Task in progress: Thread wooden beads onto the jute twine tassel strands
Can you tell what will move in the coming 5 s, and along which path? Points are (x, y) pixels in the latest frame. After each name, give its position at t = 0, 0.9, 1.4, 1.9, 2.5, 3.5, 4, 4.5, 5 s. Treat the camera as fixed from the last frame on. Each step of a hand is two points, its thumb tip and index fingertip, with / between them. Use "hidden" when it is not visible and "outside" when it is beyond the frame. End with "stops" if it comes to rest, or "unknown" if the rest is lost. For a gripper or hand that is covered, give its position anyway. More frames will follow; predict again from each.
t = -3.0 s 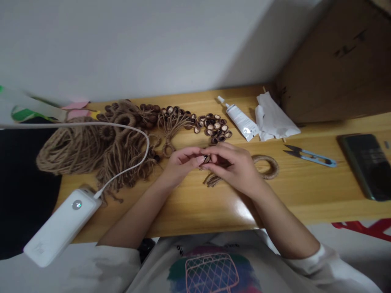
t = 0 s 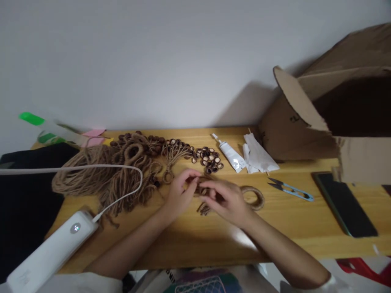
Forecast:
dark wooden bead: (203, 190) (205, 182) (205, 215) (207, 182) (221, 245) (215, 210) (215, 229) (207, 218) hidden
left hand: (199, 178)/(202, 177) (202, 177)/(207, 179) (202, 177)/(207, 179) (202, 178)/(207, 179) (203, 178)/(208, 180) (203, 180)/(209, 182) stops
right hand: (205, 202)/(201, 194) (211, 195)/(208, 186) (202, 212)/(200, 202) (213, 189)/(212, 182) (215, 249)/(208, 237) (220, 221)/(212, 210) (220, 240)/(210, 228) (208, 220)/(205, 213) (220, 221)/(209, 210)

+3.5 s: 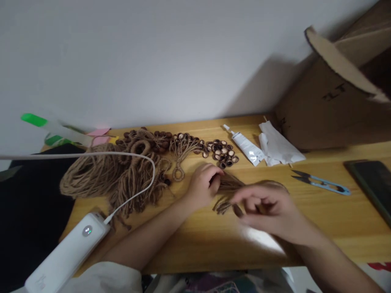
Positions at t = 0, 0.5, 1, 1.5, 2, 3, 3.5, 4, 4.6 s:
dark wooden bead: (238, 211) (239, 233) (226, 219) hidden hidden hidden (243, 202) (246, 207) (246, 198)
jute twine tassel with ring: (246, 190) (249, 192) (248, 190) (247, 192) (234, 194) (233, 194) (236, 193) stops
right hand: (248, 225)/(233, 210) (251, 249)/(231, 231) (229, 222)/(223, 213) (245, 223)/(228, 209) (249, 248)/(249, 227) (231, 221)/(230, 205) (241, 213)/(238, 194) (242, 212)/(238, 197) (246, 210)/(240, 196)

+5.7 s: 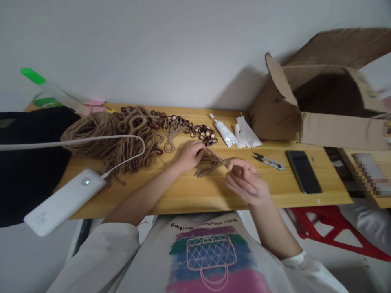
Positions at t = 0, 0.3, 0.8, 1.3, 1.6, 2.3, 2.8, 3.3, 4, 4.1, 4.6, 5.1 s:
dark wooden bead: (229, 166) (215, 171) (241, 152) (292, 236) (228, 166) (226, 154) (225, 139) (224, 132) (203, 144) stops
left hand: (201, 151)/(206, 153) (201, 151)/(205, 152) (201, 151)/(205, 153) (201, 151)/(206, 152) (201, 151)/(206, 153) (202, 151)/(206, 153) (202, 151)/(206, 153) (202, 151)/(206, 153) (201, 150)/(204, 141) stops
right hand: (237, 170)/(220, 173) (213, 182)/(211, 179) (237, 156)/(236, 152) (274, 232)/(245, 225) (225, 173)/(226, 171) (221, 164)/(221, 161) (218, 152)/(219, 151) (217, 142)/(218, 141) (201, 146)/(203, 144) (200, 146)/(202, 143) (202, 149)/(203, 144) (202, 149)/(203, 144)

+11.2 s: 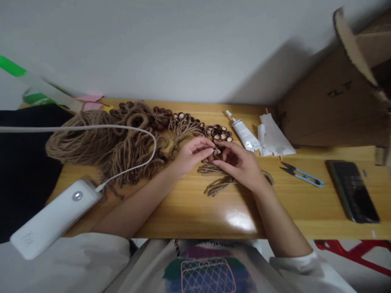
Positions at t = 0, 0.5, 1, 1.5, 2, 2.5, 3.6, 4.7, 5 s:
dark wooden bead: (216, 152) (209, 144) (211, 147) (215, 152) (214, 152) (216, 153) (218, 155) stops
left hand: (216, 151)/(212, 147) (208, 142)/(206, 140) (209, 146)/(208, 143) (214, 154)/(213, 148) (212, 153)/(213, 147) (215, 154)/(216, 150) (217, 156)/(218, 151) stops
right hand: (214, 161)/(215, 146) (222, 159)/(217, 151) (229, 152)/(227, 149) (233, 151)/(231, 148) (232, 153)/(230, 153) (230, 157)/(227, 158) (227, 158)/(222, 159) stops

